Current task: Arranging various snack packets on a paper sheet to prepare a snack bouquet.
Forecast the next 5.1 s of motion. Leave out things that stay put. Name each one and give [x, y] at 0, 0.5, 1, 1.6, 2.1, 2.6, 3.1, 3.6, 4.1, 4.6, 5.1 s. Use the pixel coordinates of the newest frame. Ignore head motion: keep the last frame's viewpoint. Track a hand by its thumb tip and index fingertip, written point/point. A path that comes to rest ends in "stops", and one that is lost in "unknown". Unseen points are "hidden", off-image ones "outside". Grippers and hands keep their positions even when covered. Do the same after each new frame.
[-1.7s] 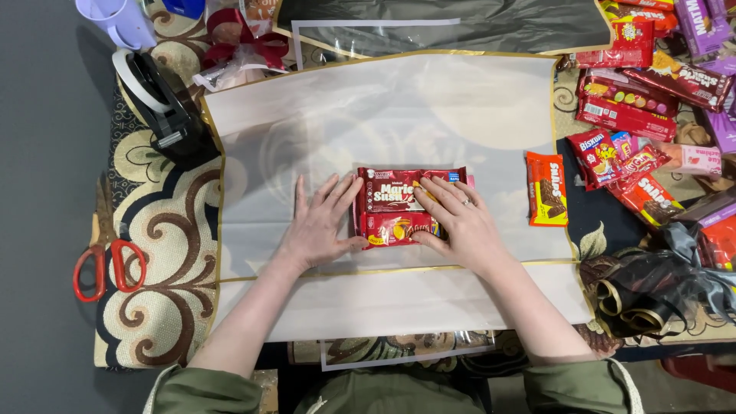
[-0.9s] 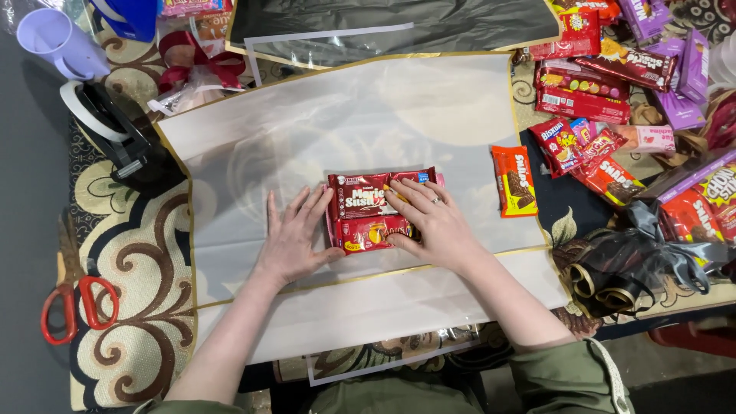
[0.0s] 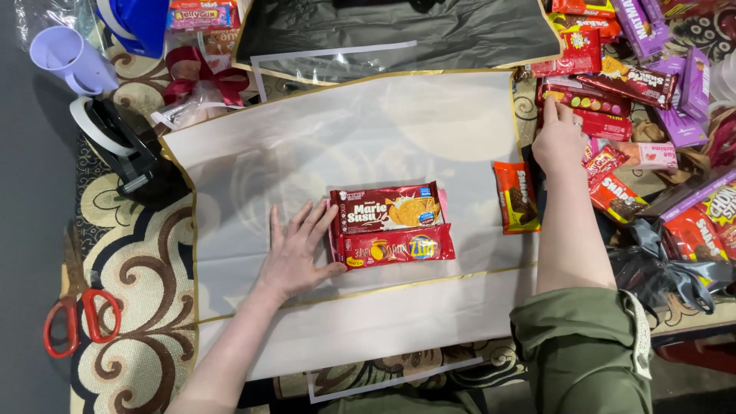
red Ritz chocolate packet: [592, 122] [617, 92] [399, 243] [391, 244] stops
maroon Marie Susu biscuit packet: [630, 82] [630, 82] [630, 82] [630, 82] [630, 82] [630, 82] [630, 82] [628, 93] [612, 134] [462, 138] [379, 207]
left hand: [349, 272]/[338, 207] [347, 265]/[334, 206] [349, 269]/[336, 206] [347, 276]/[334, 206] [347, 281]/[335, 205] [345, 279]/[332, 204] [342, 267]/[335, 201] [341, 265]/[335, 203] [336, 265]/[332, 203] [298, 206]/[305, 189] [335, 207]/[325, 183]
right hand: [542, 131]/[550, 98] [618, 105]/[623, 95] [445, 235]/[445, 219] [403, 260]/[392, 228] [390, 266]/[380, 218] [489, 143]/[491, 123] [605, 137]/[622, 121] [635, 116]/[657, 129] [609, 176]/[645, 144] [520, 142]/[511, 131] [408, 189]/[398, 166]

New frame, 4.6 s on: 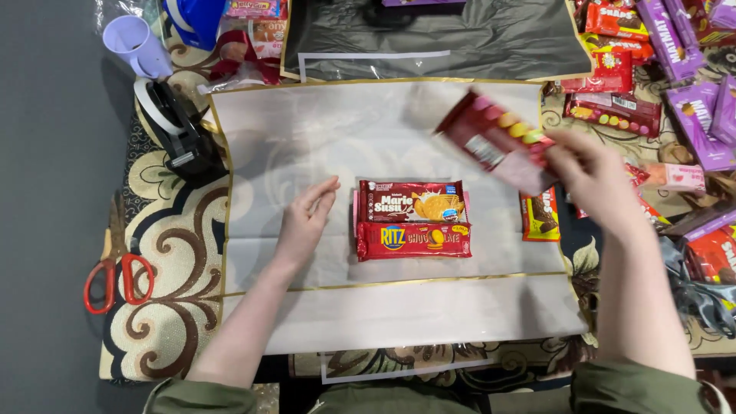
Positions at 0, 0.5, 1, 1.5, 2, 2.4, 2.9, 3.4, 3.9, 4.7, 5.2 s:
maroon Marie Susu biscuit packet: [497, 140] [409, 201] [414, 199] [414, 202] [413, 202] [411, 202] stops
left hand: [332, 195]/[338, 180] [364, 201]/[357, 177] [362, 191]/[363, 168] [360, 209]/[370, 213] [375, 212]/[374, 176] [364, 235]/[354, 217] [374, 247]/[357, 216] [412, 251]/[403, 197] [399, 258]/[405, 206] [344, 200]/[353, 185] [349, 199]/[349, 185]
right hand: [551, 150]/[542, 139] [438, 187]/[429, 166] [452, 208]/[451, 175] [457, 232]/[455, 218] [447, 217]/[445, 184] [478, 237]/[483, 224] [462, 249]/[470, 234] [433, 256]/[436, 201] [432, 254]/[435, 202] [391, 253]/[386, 207] [489, 207]/[479, 198]

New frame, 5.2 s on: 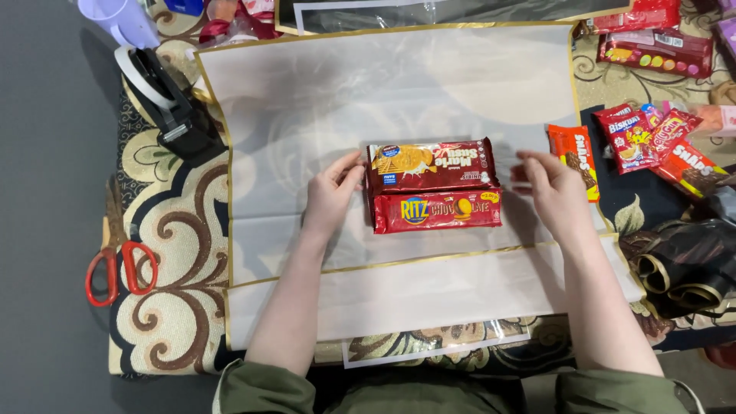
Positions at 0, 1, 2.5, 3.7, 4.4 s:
strip of clear tape: hidden hidden [161, 123] [253, 270] [230, 251]
left hand: [360, 169]/[359, 153] [351, 173]/[353, 169] [151, 125]/[148, 130] [249, 261]/[246, 276] [187, 185]/[201, 181]
right hand: [521, 165]/[508, 156] [494, 175]/[485, 189] [491, 167]/[489, 146] [254, 267]/[258, 273] [247, 270]/[260, 277]

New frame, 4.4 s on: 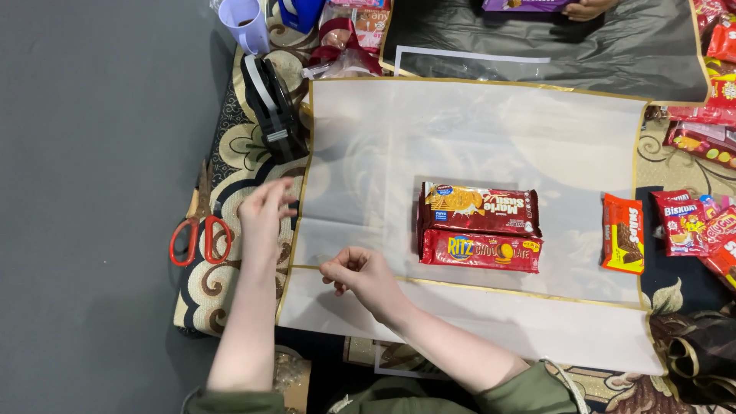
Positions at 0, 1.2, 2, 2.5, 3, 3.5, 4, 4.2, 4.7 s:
strip of clear tape: [306, 247] [387, 203] [504, 189] [533, 191] [550, 213] [543, 186] [540, 197] [523, 201] [526, 213]
left hand: [283, 184]/[292, 182] [321, 149]/[318, 146] [397, 179]/[394, 178] [484, 195]/[508, 175] [500, 220]/[523, 209] [503, 224]/[525, 182] [478, 195]/[504, 188] [478, 221]/[492, 204] [463, 215]/[494, 199]
right hand: [319, 268]/[327, 275] [449, 257]/[450, 257] [609, 194]/[612, 207] [569, 196]/[568, 204] [587, 218]/[588, 227] [582, 176]/[583, 187] [594, 194]/[599, 207] [564, 194]/[570, 207] [606, 215]/[614, 226]

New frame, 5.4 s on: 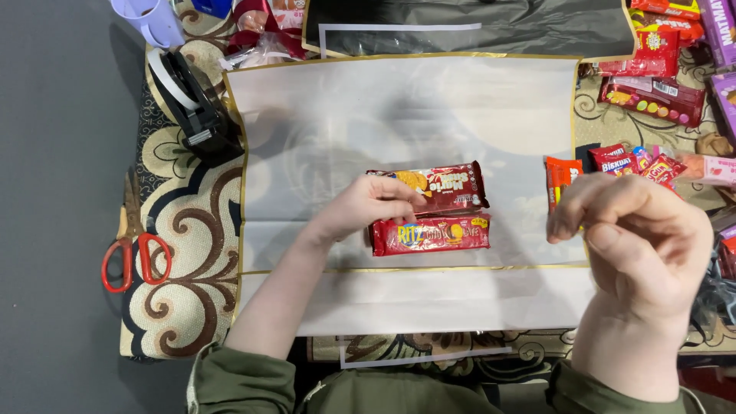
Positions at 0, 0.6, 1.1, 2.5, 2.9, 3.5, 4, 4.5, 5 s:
strip of clear tape: [483, 219] [451, 220] [433, 225] [432, 243] [429, 263] [436, 254] [444, 235] [446, 203] [449, 208]
left hand: [411, 212]/[422, 203] [422, 142]/[428, 140] [417, 156]/[420, 158] [428, 207]/[422, 188] [427, 248]/[428, 202] [432, 241]/[421, 231] [430, 236]/[421, 229] [425, 232]/[421, 232] [437, 245]/[423, 226]
right hand: [595, 229]/[598, 241] [471, 302]/[468, 311] [439, 296]/[441, 309] [438, 288]/[438, 298] [438, 285]/[438, 298] [446, 272]/[442, 282] [459, 248]/[455, 261] [462, 197]/[461, 211] [480, 215]/[477, 232]

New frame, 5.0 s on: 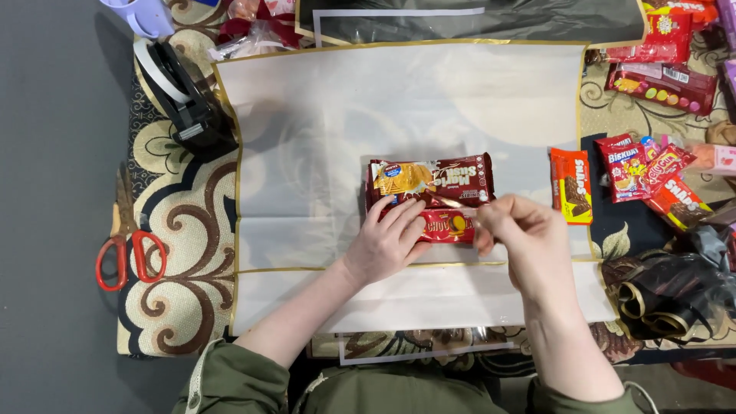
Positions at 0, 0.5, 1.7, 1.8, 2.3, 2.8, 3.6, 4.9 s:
white gold-edged wrapping sheet: [411, 184] [411, 184] [412, 209] stops
strip of clear tape: [449, 204] [446, 230] [431, 237] [432, 241] [430, 240] [429, 240] hidden hidden
left hand: [436, 242]/[422, 221] [429, 224]/[419, 176] outside/[463, 409] [429, 411]/outside [421, 272]/[433, 264] [416, 266]/[427, 259] [421, 278]/[432, 261] [425, 289]/[430, 247]
right hand: [481, 211]/[478, 229] [471, 274]/[471, 293] [431, 283]/[435, 293] [434, 280]/[434, 289] [435, 273]/[431, 281] [440, 271]/[428, 276] [421, 215]/[419, 173] [417, 212]/[417, 171]

